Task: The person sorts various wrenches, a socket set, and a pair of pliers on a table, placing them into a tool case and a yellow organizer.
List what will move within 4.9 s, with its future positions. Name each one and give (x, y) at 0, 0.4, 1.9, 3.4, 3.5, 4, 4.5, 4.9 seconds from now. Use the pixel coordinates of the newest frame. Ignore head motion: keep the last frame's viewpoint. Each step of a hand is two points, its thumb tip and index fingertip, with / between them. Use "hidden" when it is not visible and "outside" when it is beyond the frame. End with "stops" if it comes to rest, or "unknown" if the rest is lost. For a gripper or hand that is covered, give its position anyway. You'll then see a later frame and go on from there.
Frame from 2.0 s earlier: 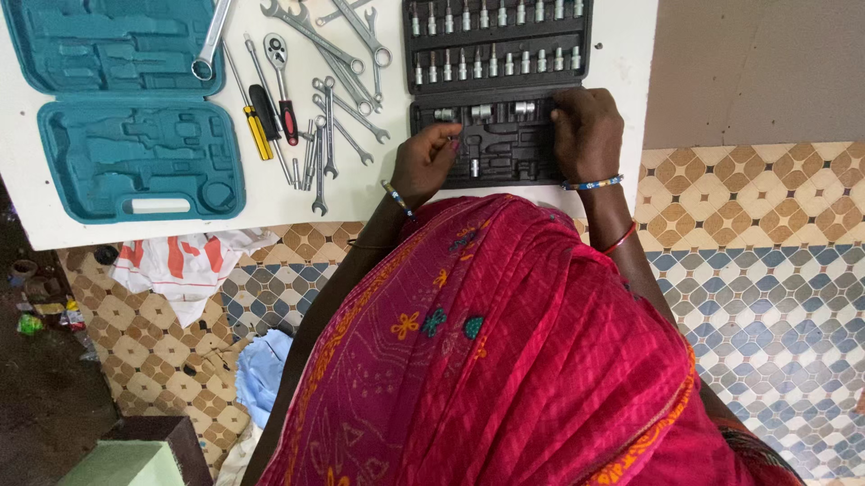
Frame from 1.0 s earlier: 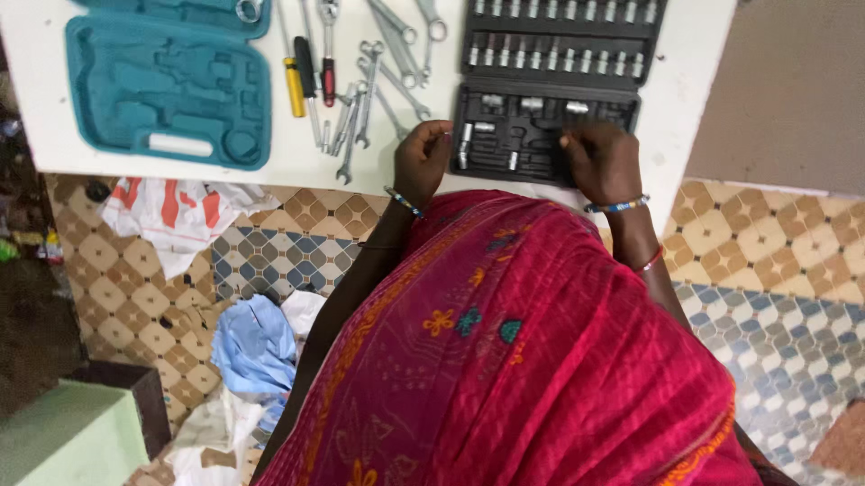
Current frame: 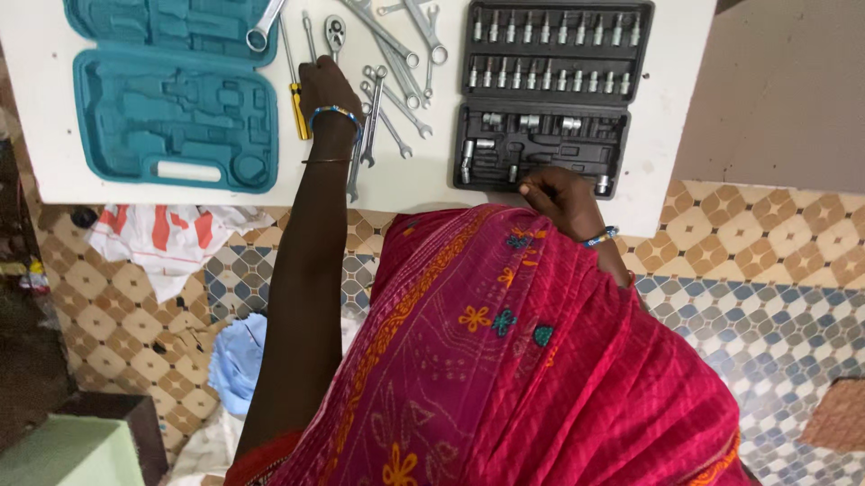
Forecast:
ratchet with red and black handle: (334, 65) (343, 65) (600, 140) (563, 176) (576, 149) (573, 149) (578, 145) (579, 142)
left hand: (347, 88)/(328, 73) (340, 82)/(325, 70) (528, 147)/(534, 109) (507, 182)/(505, 166) (512, 162)/(515, 141) stops
right hand: (524, 188)/(527, 185) (525, 189)/(525, 188) (597, 152)/(598, 135) (561, 188)/(559, 176) (571, 168)/(573, 155) (569, 160)/(569, 148) (572, 160)/(574, 146) (589, 160)/(590, 150)

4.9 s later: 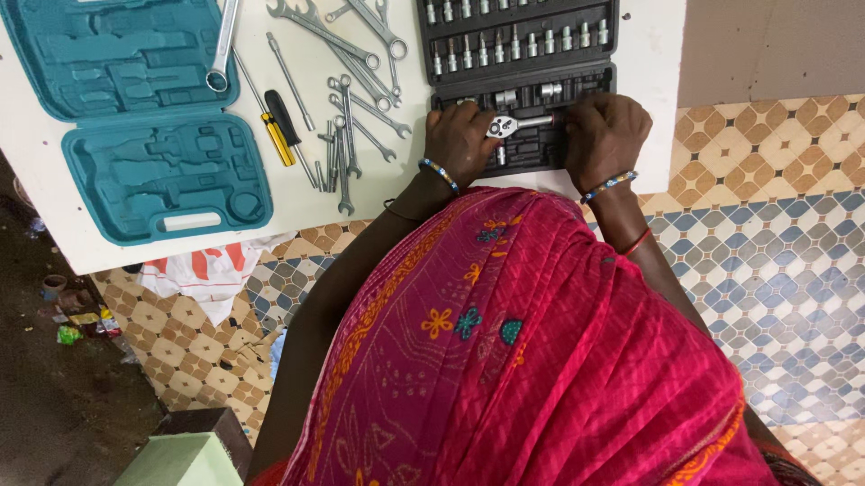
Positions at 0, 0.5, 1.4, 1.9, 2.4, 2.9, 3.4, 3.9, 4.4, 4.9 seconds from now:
ratchet with red and black handle: (541, 120) (541, 123) (541, 119) (547, 111) (538, 122) (545, 140) (559, 148) (560, 148) (538, 164) (526, 154)
left hand: (496, 144)/(492, 118) (498, 146)/(492, 121) (494, 142)/(491, 114) (486, 99)/(494, 111) (477, 96)/(491, 123) (490, 120)/(497, 142) (509, 136)/(518, 134) (524, 149)/(527, 131) (496, 172)/(500, 145) (484, 165)/(487, 142)
right hand: (577, 127)/(575, 116) (577, 120)/(576, 117) (589, 121)/(593, 101) (609, 105)/(606, 99) (597, 116)/(588, 124) (599, 135)/(594, 141) (611, 133)/(602, 153) (606, 146)/(599, 143) (577, 179)/(577, 163) (563, 164)/(565, 147)

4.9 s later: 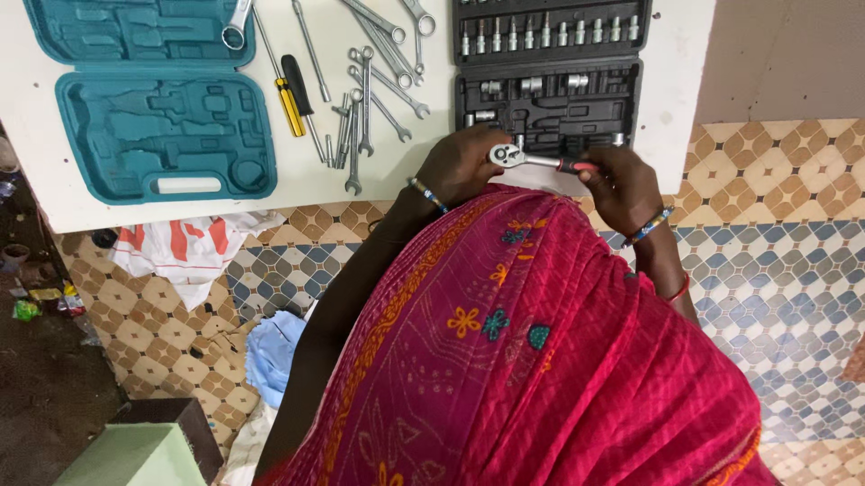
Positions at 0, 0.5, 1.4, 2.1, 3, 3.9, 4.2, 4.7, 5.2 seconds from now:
ratchet with red and black handle: (546, 161) (568, 109) (566, 105) (565, 104) (570, 93) (564, 102) stops
left hand: (503, 169)/(508, 146) (523, 124)/(529, 94) (517, 122)/(521, 93) (516, 126)/(522, 94) (506, 118)/(521, 87) (476, 116)/(453, 75) stops
right hand: (582, 173)/(586, 157) (612, 115)/(616, 102) (606, 115)/(608, 101) (600, 113)/(599, 101) (601, 102)/(601, 98) (606, 104)/(605, 97) (605, 103)/(608, 96) (608, 96)/(612, 95) (618, 87)/(620, 90)

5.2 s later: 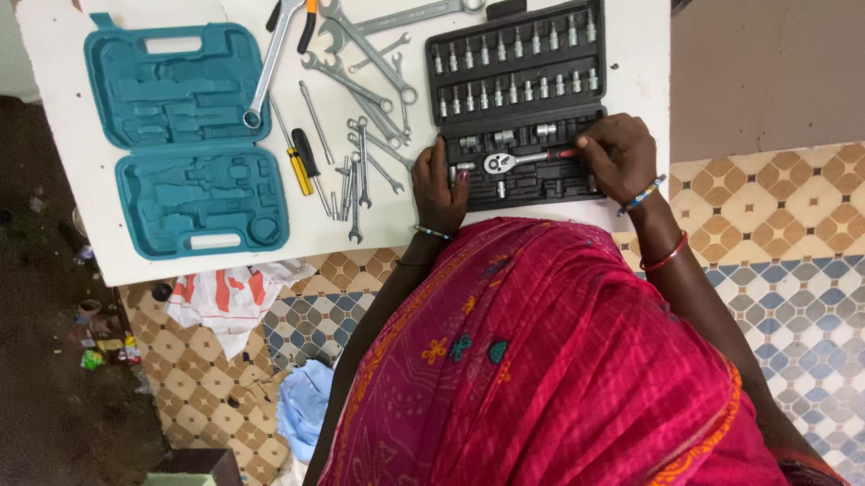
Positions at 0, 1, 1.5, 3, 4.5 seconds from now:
left hand: (462, 173)/(437, 140) (471, 178)/(450, 138) (467, 192)/(451, 146) (396, 77)/(381, 63) (402, 81)/(388, 81)
right hand: (583, 143)/(586, 144) (611, 138)/(616, 149) (607, 148)/(612, 160) (598, 152)/(598, 162) (593, 150)/(591, 145)

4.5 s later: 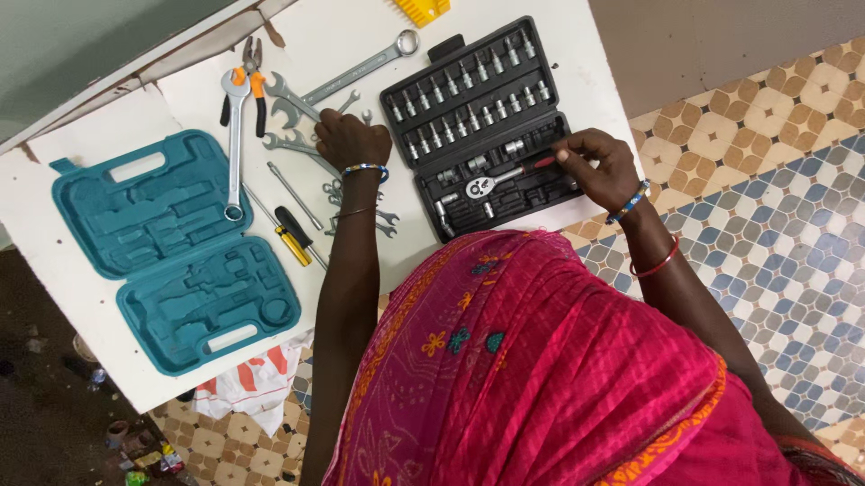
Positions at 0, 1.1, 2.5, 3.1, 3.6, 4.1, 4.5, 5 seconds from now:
left hand: (370, 133)/(358, 136) (386, 147)/(365, 133) (389, 138)/(374, 129) (379, 138)/(375, 133) (404, 173)/(390, 156) (422, 202)/(407, 191) (427, 196)/(412, 182) (431, 196)/(419, 173)
right hand: (561, 154)/(559, 150) (444, 485)/(427, 443) outside (501, 214)/(485, 204) (479, 210)/(465, 197) (460, 216)/(449, 203) (470, 211)/(460, 196) (473, 209)/(464, 193)

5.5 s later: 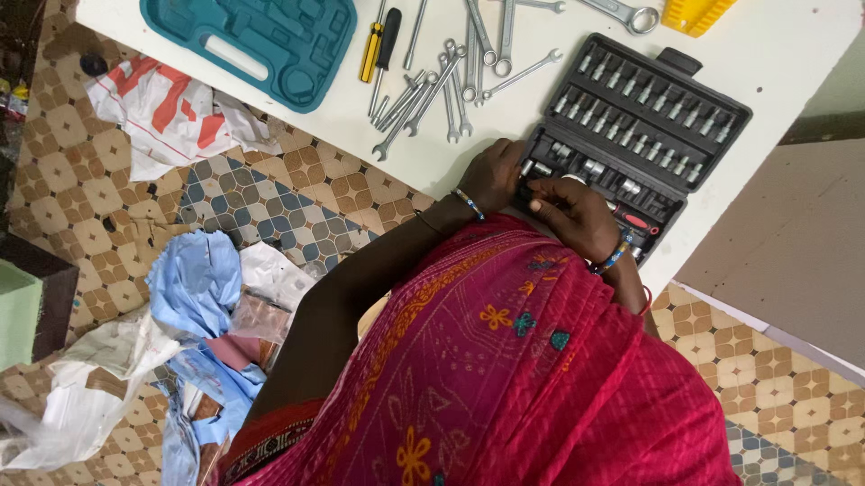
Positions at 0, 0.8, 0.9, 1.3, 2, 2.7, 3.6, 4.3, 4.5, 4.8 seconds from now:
small silver combination wrench: (478, 72) (478, 72) (478, 72) (478, 72) (478, 72) (478, 72) (468, 75) (498, 81) (519, 83) (571, 90)
left hand: (515, 167)/(525, 143) (514, 149)/(518, 140) (513, 145)/(518, 139) (512, 140)/(515, 136) (501, 118)/(506, 110) (469, 84)/(465, 77) (471, 105)/(458, 102) (476, 117)/(479, 123) (492, 115)/(497, 119) (535, 132)/(541, 122)
right hand: (532, 206)/(532, 185) (531, 194)/(529, 176) (529, 191)/(526, 171) (536, 150)/(535, 134) (550, 28)/outside (502, 93)/(491, 51) (497, 94)/(487, 48) (505, 91)/(497, 49) (521, 97)/(516, 70) (567, 131)/(550, 122)

